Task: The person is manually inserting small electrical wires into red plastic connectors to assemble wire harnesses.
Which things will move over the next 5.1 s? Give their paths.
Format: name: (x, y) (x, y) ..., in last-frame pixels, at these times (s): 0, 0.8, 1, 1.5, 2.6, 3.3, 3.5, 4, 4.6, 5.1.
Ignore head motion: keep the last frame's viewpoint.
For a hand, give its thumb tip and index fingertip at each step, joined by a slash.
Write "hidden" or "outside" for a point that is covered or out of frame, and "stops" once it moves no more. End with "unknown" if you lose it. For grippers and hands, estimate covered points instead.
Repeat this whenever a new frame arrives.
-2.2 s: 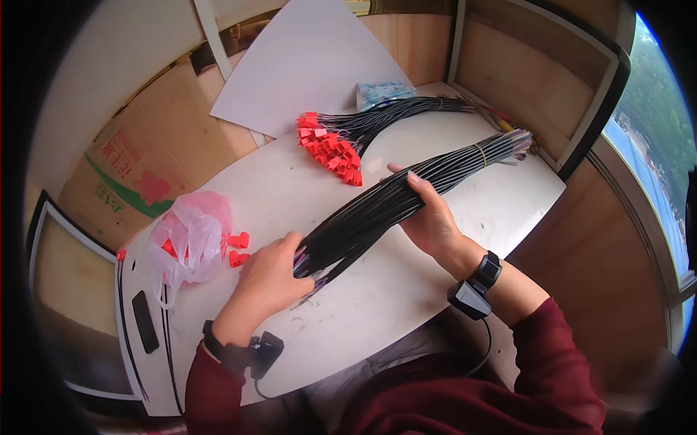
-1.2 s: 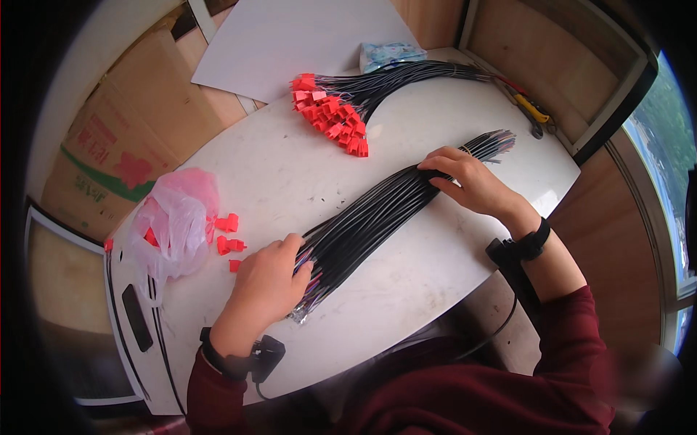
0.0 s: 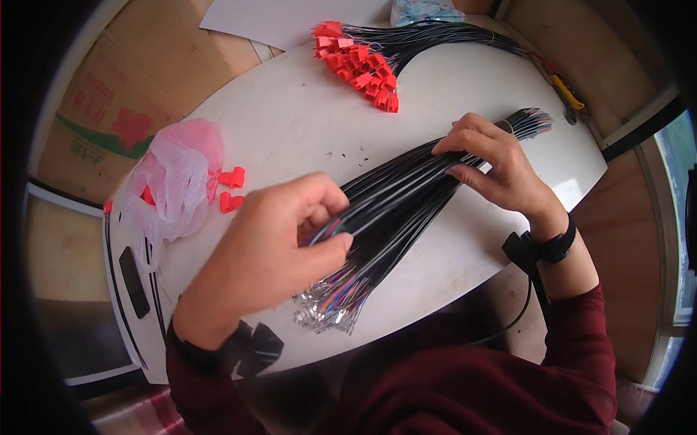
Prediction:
banded bundle of black cables with bare metal terminals: (408, 196) (421, 188) (406, 220) stops
single black cable with coloured wire ends: hidden (348, 186) (342, 187) (330, 190) (361, 157) (387, 150) (396, 148) (331, 158) (341, 182) (345, 190)
left hand: (338, 249)/(337, 227) (371, 284)/(386, 253) (344, 260)/(349, 227) (279, 222)/(274, 215) (273, 194)/(261, 164) (379, 264)/(367, 214) (377, 263)/(366, 213) (377, 260)/(353, 210) (303, 196)/(302, 190) (298, 210)/(302, 217)
right hand: (449, 180)/(439, 156) (477, 179)/(455, 147) (470, 163)/(445, 124) (350, 211)/(343, 204) (443, 149)/(446, 138) (484, 124)/(478, 125) (490, 121)/(484, 122) (326, 167)/(318, 153) (333, 193)/(320, 178) (346, 199)/(330, 184)

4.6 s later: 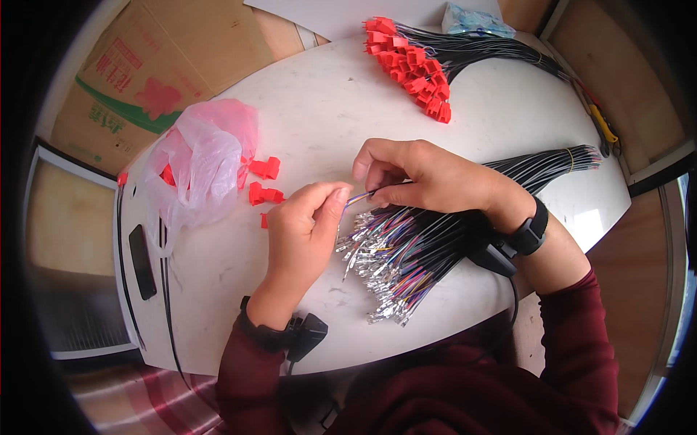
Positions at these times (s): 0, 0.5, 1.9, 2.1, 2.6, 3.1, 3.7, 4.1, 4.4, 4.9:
single black cable with coloured wire ends: (387, 188) (390, 197) (385, 192) (387, 191) (380, 191) (384, 183) (380, 192) (380, 197) stops
left hand: (346, 198)/(344, 192) (339, 213)/(341, 220) (337, 209)/(340, 202) (339, 212)/(343, 208) (333, 205)/(331, 213) (335, 215)/(335, 206) (346, 211)/(343, 206) (347, 209)/(342, 205) (346, 209)/(342, 211) (347, 216)/(348, 216)
right hand: (378, 199)/(367, 182) (392, 207)/(378, 190) (388, 200)/(379, 192) (387, 200)/(380, 190) (386, 196)/(380, 188) (386, 192)/(381, 184) (386, 198)/(380, 189) (387, 202)/(379, 193) stops

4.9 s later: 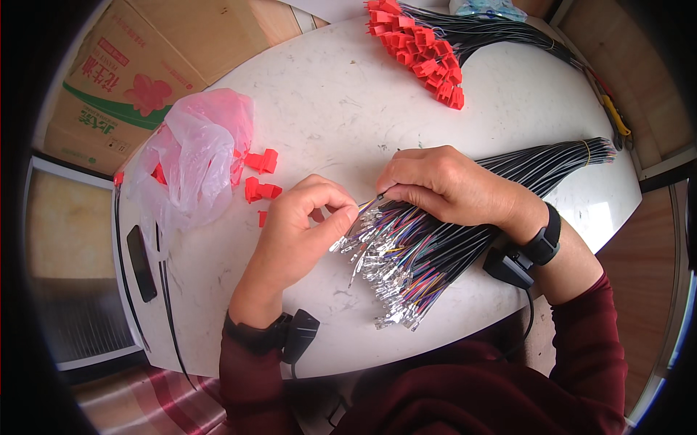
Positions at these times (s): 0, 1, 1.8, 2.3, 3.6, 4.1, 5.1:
single black cable with coloured wire ends: (384, 194) (386, 197) (386, 195) (385, 197) (384, 198) (366, 202) (373, 199)
left hand: (352, 213)/(353, 212) (349, 209)/(350, 207) (344, 214)/(348, 209) (346, 221)/(350, 217) (346, 220)/(345, 213) (340, 214)/(336, 203) (337, 198)/(332, 193)
right hand: (394, 198)/(385, 188) (395, 199)/(386, 192) (395, 198)/(387, 190) (394, 199)/(386, 193) (393, 202)/(386, 193) (360, 216)/(350, 195) (351, 188)/(346, 184)

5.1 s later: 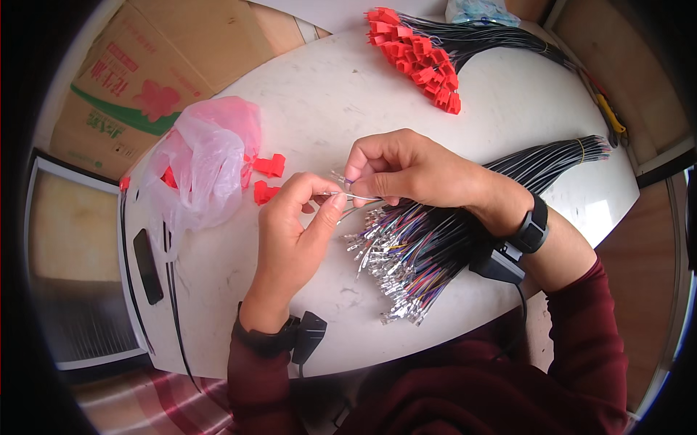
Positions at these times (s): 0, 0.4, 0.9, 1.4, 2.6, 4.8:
single black cable with coloured wire ends: (376, 200) (380, 208) (364, 207) (362, 199) (349, 199) (368, 206)
small red plastic connector: (272, 192) (272, 192) (272, 192) hidden hidden (296, 192)
left hand: (342, 200)/(337, 196) (342, 197)/(337, 196) (338, 195)/(334, 190) (330, 198)/(326, 187) (324, 190)/(321, 177) (292, 199)/(284, 168)
right hand: (355, 189)/(350, 186) (361, 189)/(353, 196) (367, 212)/(357, 207) (364, 195)/(357, 198) (353, 204)/(350, 201) (348, 192)/(345, 202)

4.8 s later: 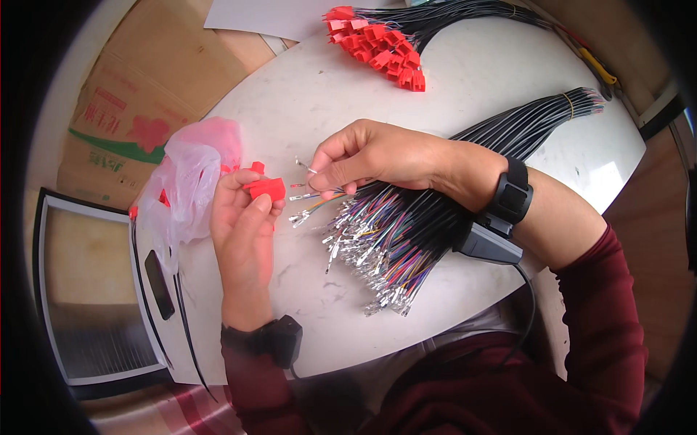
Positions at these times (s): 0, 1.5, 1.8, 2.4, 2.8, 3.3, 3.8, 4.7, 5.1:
single black cable with coloured wire ends: (338, 195) (325, 189) (326, 189) (338, 188) (329, 191) (319, 192) (325, 202) (334, 206) (332, 205)
small red plastic connector: (266, 190) (289, 195) (276, 195) (287, 198) (293, 195) (292, 198) (301, 200) (307, 201) (306, 203)
left hand: (263, 197)/(255, 170) (287, 203)/(283, 180) (272, 203)/(267, 180) (285, 206)/(281, 184) (289, 201)/(287, 179) (291, 206)/(287, 185) (303, 205)/(299, 188) (309, 205)/(306, 188) (309, 206)/(309, 189)
right hand: (314, 183)/(316, 194) (319, 184)/(324, 182) (322, 182)/(328, 180) (322, 170)/(330, 174) (323, 181)/(327, 179) (325, 193)/(330, 186) (329, 195)/(329, 187) stops

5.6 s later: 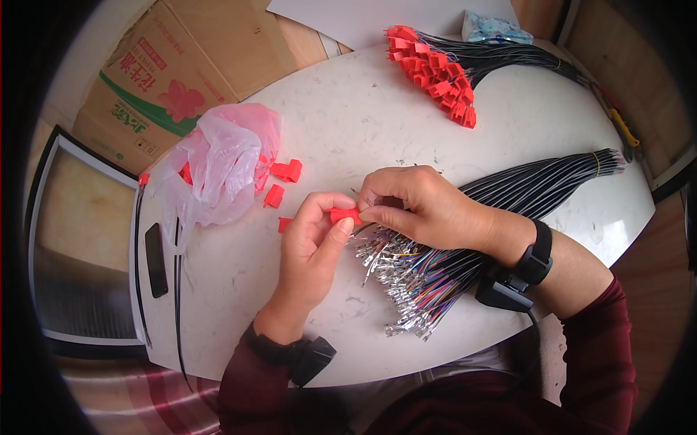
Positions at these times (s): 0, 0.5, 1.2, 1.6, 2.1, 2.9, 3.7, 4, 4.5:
single black cable with coloured wire ends: (368, 223) (369, 219) (371, 221) (379, 215) (384, 216) (383, 216) (384, 215) stops
right hand: (369, 215)/(370, 209) (371, 212)/(371, 203) (371, 216)/(370, 206) (369, 195)/(369, 203) (370, 188)/(367, 202) (371, 194)/(368, 202) (372, 190)/(372, 201) (372, 184)/(372, 192) (376, 186)/(374, 192)

